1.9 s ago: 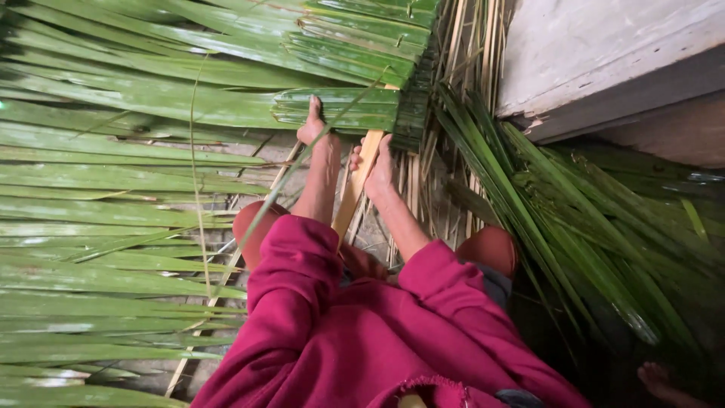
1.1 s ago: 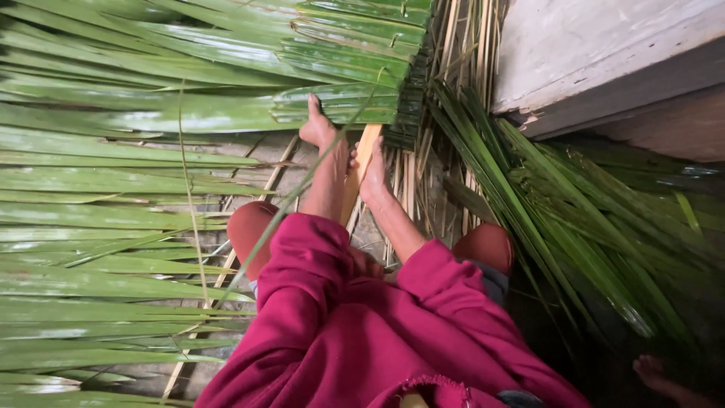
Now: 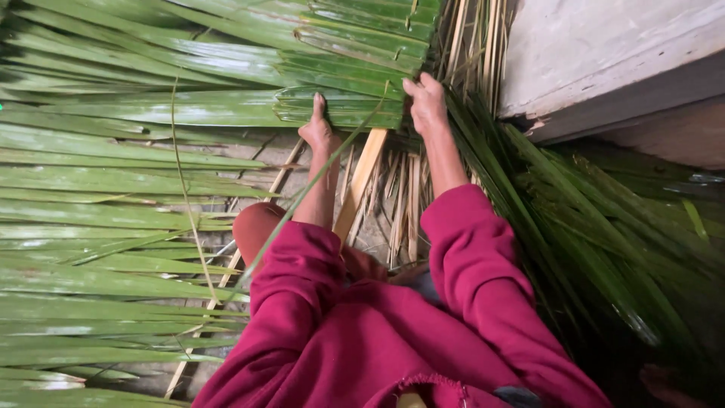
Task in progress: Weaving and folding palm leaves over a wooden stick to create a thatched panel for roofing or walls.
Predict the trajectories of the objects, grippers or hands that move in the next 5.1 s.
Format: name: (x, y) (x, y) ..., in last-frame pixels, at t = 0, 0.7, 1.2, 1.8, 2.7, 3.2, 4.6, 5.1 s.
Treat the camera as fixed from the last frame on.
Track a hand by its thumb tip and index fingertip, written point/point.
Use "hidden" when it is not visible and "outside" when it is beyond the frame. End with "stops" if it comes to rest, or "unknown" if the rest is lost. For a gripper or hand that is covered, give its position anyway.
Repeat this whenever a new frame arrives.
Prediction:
thin green stitching strip: (297, 202) (297, 202) (297, 202) (297, 202) (297, 202) (297, 202) (407, 2) (328, 50)
left hand: (318, 95)/(320, 102) (317, 88)/(312, 104) (324, 89)/(315, 103) (326, 83)/(314, 97) (372, 100)/(363, 112) (365, 94)/(355, 109) (361, 101)/(360, 100) (368, 97)/(357, 113)
right hand: (405, 82)/(408, 72) (380, 93)/(395, 86) (384, 97)/(394, 91) (387, 94)/(397, 90) (383, 98)/(394, 93) (392, 94)/(421, 69) (404, 44)/(404, 46) (381, 85)/(386, 85)

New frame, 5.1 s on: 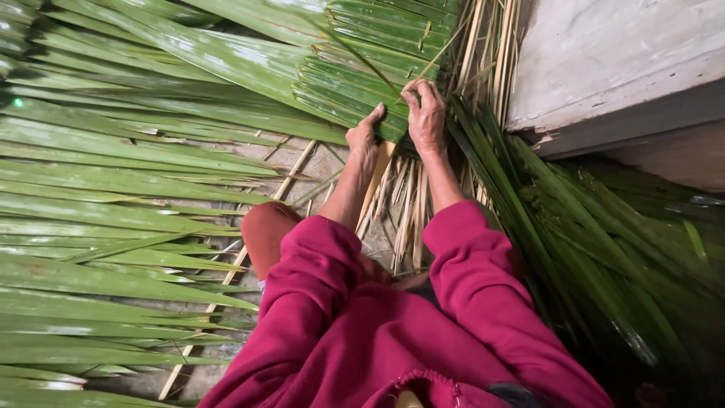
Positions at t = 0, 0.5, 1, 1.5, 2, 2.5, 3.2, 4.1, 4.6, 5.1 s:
folded palm leaf thatch panel: (368, 68) (367, 70) (364, 67) (365, 69) (370, 68) (375, 70) (381, 65) (384, 59) (381, 58) (377, 62)
thin green stitching strip: (357, 54) (418, 30) (272, 162) (327, 137) (350, 158) (352, 153) (341, 188) (239, 175) (300, 162) (297, 175)
left hand: (384, 102)/(371, 116) (382, 103)/(368, 117) (381, 106)/(366, 119) (385, 102)/(371, 113) (383, 107)/(372, 120) (389, 107)/(377, 122) (395, 100)/(382, 115) (400, 92)/(384, 108) (395, 96)/(387, 102) (396, 91)/(382, 109)
right hand: (400, 91)/(405, 91) (400, 96)/(406, 97) (398, 96)/(404, 99) (396, 96)/(403, 100) (396, 102)/(402, 106) (398, 103)/(409, 110) (443, 113)/(448, 103) (413, 140)/(419, 127) (421, 130)/(416, 129) (412, 117)/(397, 121)

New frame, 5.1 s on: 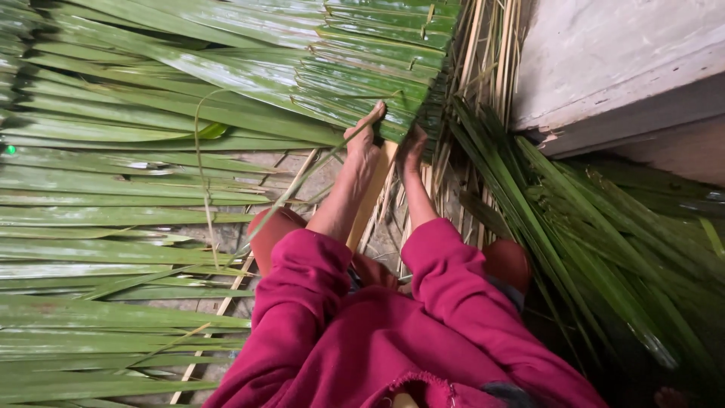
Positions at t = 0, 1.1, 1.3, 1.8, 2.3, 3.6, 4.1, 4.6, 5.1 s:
folded palm leaf thatch panel: (368, 68) (369, 71) (368, 72) (367, 73) (363, 74) (365, 71) (359, 66) (353, 72) (354, 76)
thin green stitching strip: (297, 184) (304, 189) (300, 187) (291, 188) (293, 187) (375, 56) (419, 35) (402, 63) (414, 59)
left hand: (388, 95)/(376, 114) (385, 104)/(374, 116) (385, 105)/(374, 117) (382, 106)/(371, 119) (380, 110)/(369, 121) (373, 113)/(372, 121) stops
right hand: (405, 119)/(390, 124) (395, 129)/(398, 129) (393, 125)/(403, 114) (395, 136)/(401, 118) (382, 126)/(389, 118) (504, 5)/outside (396, 62)/(396, 62) (371, 132)/(374, 122) (372, 129)/(380, 126)

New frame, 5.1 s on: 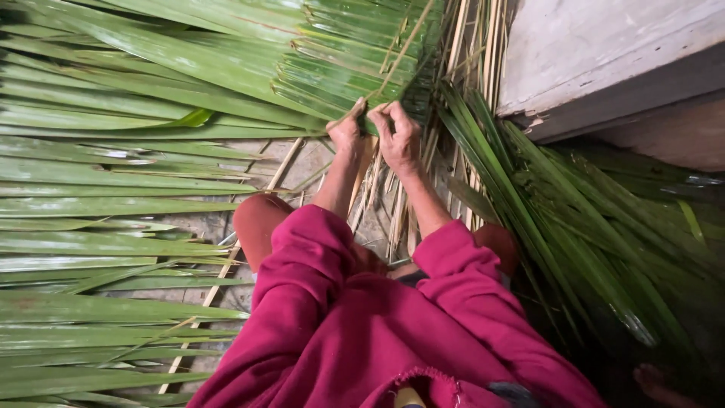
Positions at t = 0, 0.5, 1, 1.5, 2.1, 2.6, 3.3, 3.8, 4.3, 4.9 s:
folded palm leaf thatch panel: (346, 61) (349, 65) (346, 56) (363, 46) (345, 17) outside (337, 14) (333, 29) (328, 34) (325, 34)
flat wooden stick: (357, 187) (358, 182) (356, 183) (362, 183) (343, 144) (342, 137) (342, 167) (341, 172) (341, 169) (341, 167)
thin green stitching strip: (408, 43) (388, 47) (396, 37) (413, 20) outside outside outside outside (370, 14) (367, 18)
left hand: (367, 101)/(358, 108) (365, 101)/(357, 107) (372, 95)/(359, 100) (377, 94)/(367, 103) (358, 49)/(353, 48) (361, 42)/(351, 54) (362, 64)/(354, 75) (351, 78)/(351, 88) (350, 83)/(345, 96) (345, 84)/(342, 95)
right hand: (365, 117)/(373, 114) (362, 176)/(380, 153) (363, 126)/(373, 110) (378, 134)/(402, 124) (361, 94)/(382, 84) (360, 87)/(380, 83) (357, 86)/(368, 73) (334, 92)/(342, 92) (343, 91)/(350, 91) (340, 92)/(345, 92)

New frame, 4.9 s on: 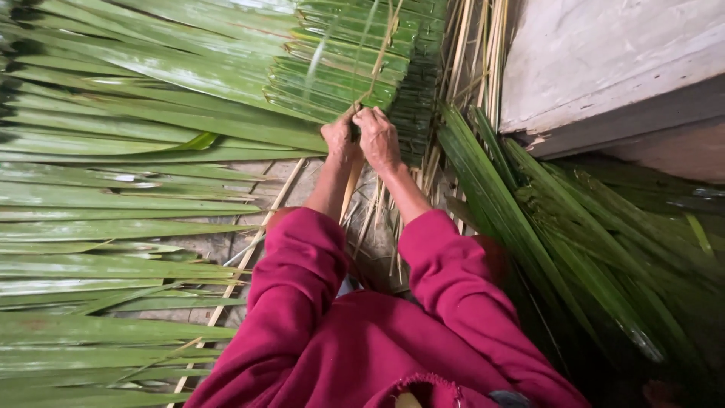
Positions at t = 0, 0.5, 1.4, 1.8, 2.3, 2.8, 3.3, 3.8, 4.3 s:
thin green stitching strip: (379, 51) (378, 52) (378, 54) (347, 56) (341, 56) (334, 60) (368, 96) (371, 96) (321, 89)
right hand: (352, 121)/(357, 121) (349, 125)/(354, 120) (338, 127)/(344, 123) (350, 121)/(356, 122) (350, 125)/(357, 125) (352, 125)/(359, 123) (351, 124)/(357, 120) (349, 128)/(357, 117) (348, 129)/(354, 115)

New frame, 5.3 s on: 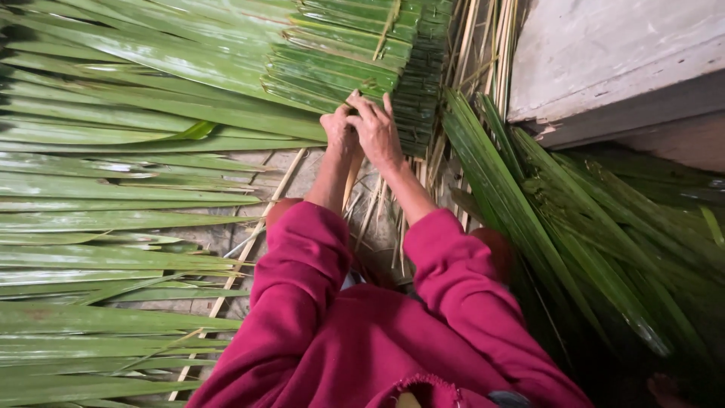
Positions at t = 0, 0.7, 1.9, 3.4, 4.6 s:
folded palm leaf thatch panel: (338, 54) (339, 56) (348, 46) (354, 57) (351, 55)
flat wooden stick: (350, 186) (352, 185) (336, 211) stops
thin green stitching strip: (334, 91) (313, 49) (369, 102) (333, 117) (287, 119)
left hand: (359, 98)/(357, 103) (360, 94)/(355, 108) (367, 107)/(371, 71) (366, 102)/(373, 76) (348, 102)/(354, 73)
right hand: (348, 119)/(350, 114) (353, 113)/(356, 112) (358, 120)/(360, 114) (348, 142)/(349, 141) (343, 165)/(343, 161)

